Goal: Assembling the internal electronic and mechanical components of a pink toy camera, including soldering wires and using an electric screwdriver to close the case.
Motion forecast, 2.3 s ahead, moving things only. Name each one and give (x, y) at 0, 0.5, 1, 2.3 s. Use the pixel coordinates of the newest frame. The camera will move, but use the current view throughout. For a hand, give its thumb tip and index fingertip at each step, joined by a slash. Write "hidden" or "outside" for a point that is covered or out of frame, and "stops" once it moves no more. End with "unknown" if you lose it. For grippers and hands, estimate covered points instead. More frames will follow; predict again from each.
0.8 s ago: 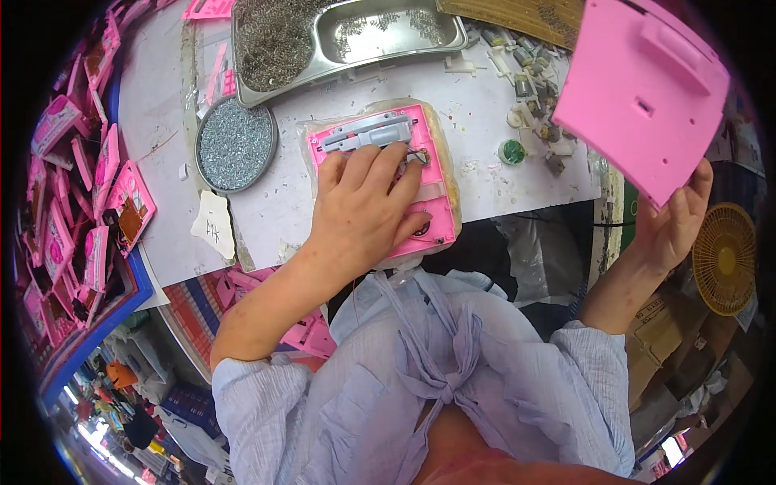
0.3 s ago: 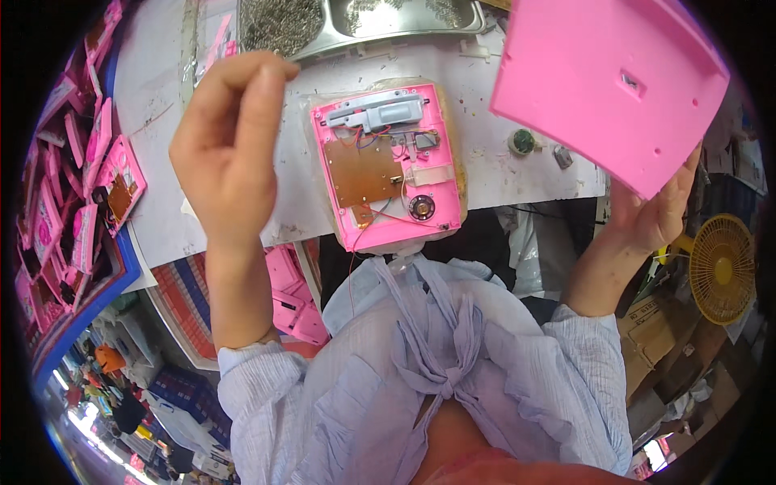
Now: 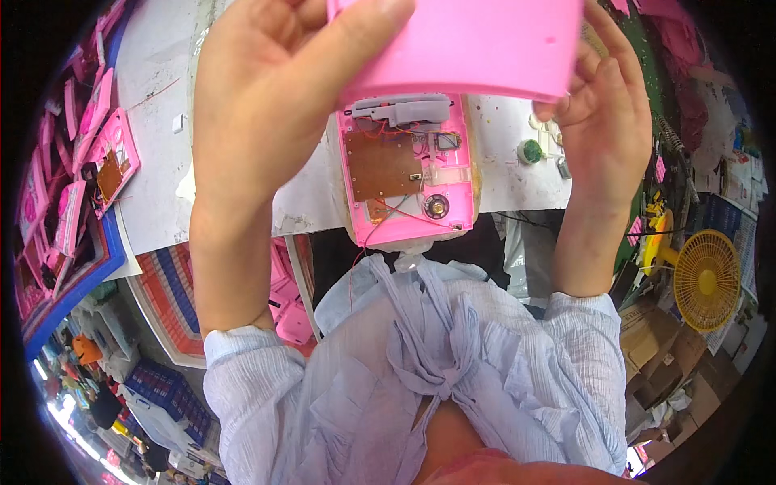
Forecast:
pink plastic back cover: (458, 36) (416, 161) (401, 164) (401, 168)
left hand: (410, 21)/outside (386, 205)/(342, 124) (362, 209)/(328, 153) (303, 129)/(302, 130)
right hand: (591, 73)/(588, 11) (466, 192)/(474, 144) (448, 205)/(442, 152) (247, 88)/(256, 81)

